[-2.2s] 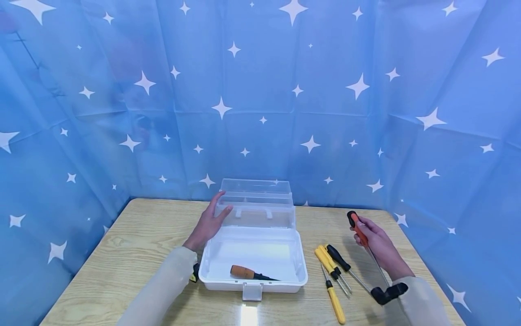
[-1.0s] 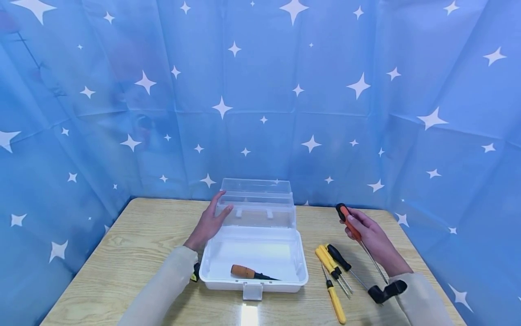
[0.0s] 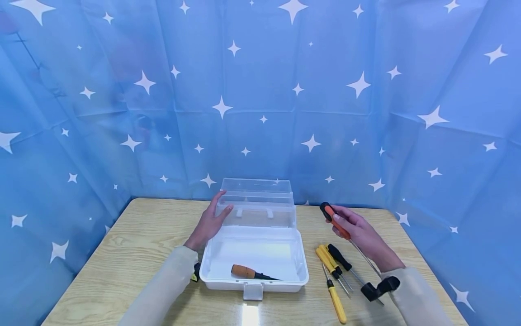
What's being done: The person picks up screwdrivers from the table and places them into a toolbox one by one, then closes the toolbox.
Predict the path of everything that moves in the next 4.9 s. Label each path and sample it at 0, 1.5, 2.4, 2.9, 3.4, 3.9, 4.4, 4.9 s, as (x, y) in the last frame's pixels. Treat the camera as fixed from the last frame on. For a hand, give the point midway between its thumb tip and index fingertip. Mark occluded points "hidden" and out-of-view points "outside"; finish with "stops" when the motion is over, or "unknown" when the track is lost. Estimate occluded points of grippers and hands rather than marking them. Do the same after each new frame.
orange and black screwdriver: (348, 237) (322, 236) (308, 240) (294, 240) (279, 240) (266, 245) (255, 250) (249, 255)
right hand: (338, 212) (308, 214) (292, 222) (282, 226) (269, 231) (258, 238) (249, 245) (244, 252)

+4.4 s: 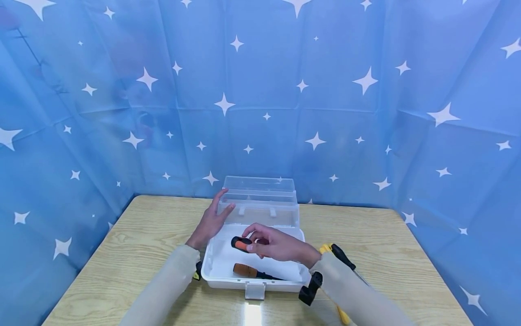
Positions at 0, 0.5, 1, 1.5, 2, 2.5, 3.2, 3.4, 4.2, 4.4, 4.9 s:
orange and black screwdriver: (257, 250) (251, 255) (247, 259) (246, 264) (247, 263) (246, 264) (248, 264) (248, 264) (251, 264) stops
right hand: (251, 244) (245, 251) (242, 256) (241, 262) (241, 261) (242, 262) (243, 262) (243, 263) (245, 266) stops

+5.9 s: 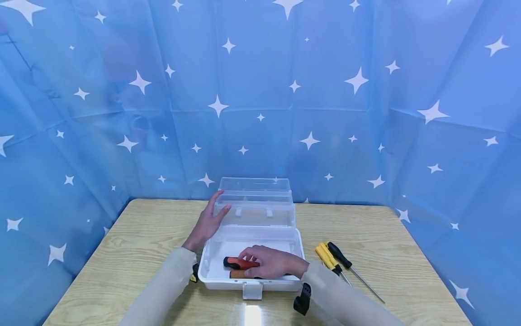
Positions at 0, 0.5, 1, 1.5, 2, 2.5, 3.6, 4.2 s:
right hand: (247, 268) (248, 268) (255, 269) (265, 259) (275, 246) (291, 230) (330, 219) (338, 223)

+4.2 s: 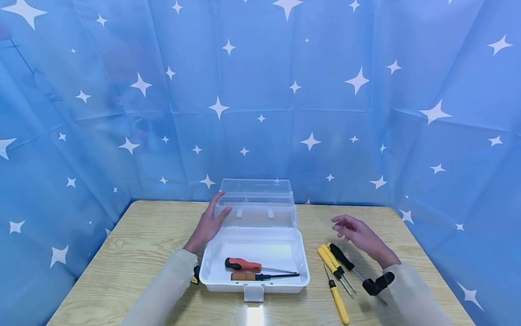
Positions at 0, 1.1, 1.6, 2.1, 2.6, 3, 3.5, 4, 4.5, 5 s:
black screwdriver with yellow cap: (353, 268) (353, 268) (353, 268) (352, 267) (351, 266) (351, 261) (352, 260) (353, 258) (353, 257) (355, 253)
right hand: (340, 225) (344, 240) (341, 244) (339, 247) (339, 246) (341, 239) (346, 233) (349, 232) (347, 231) (351, 227)

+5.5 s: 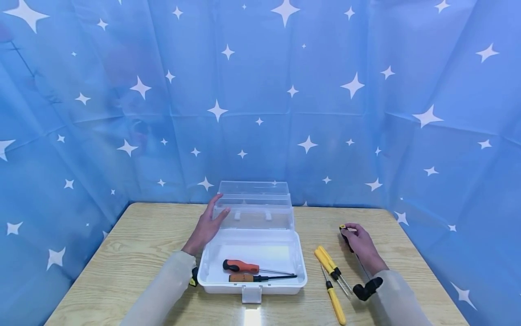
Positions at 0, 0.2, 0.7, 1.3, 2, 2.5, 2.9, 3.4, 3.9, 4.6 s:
black screwdriver with yellow cap: (353, 252) (354, 251) (352, 246) (348, 241) (343, 236) (340, 232) (336, 232) (331, 230) (325, 229) (313, 226)
right hand: (350, 227) (350, 225) (347, 219) (345, 215) (338, 209) (332, 206) (327, 205) (320, 204) (313, 203) (299, 200)

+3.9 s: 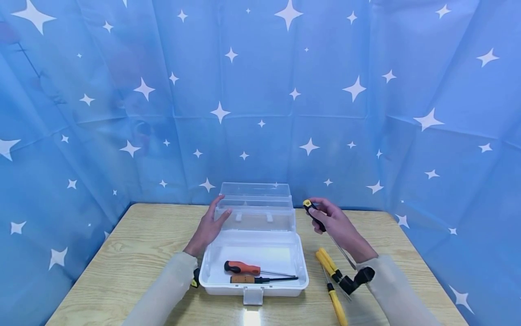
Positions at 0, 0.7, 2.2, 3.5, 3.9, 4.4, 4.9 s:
black screwdriver with yellow cap: (326, 231) (315, 228) (288, 233) (264, 239) (259, 242) (252, 247) (250, 256)
right hand: (315, 205) (301, 202) (272, 211) (243, 233) (237, 240) (230, 247) (229, 253)

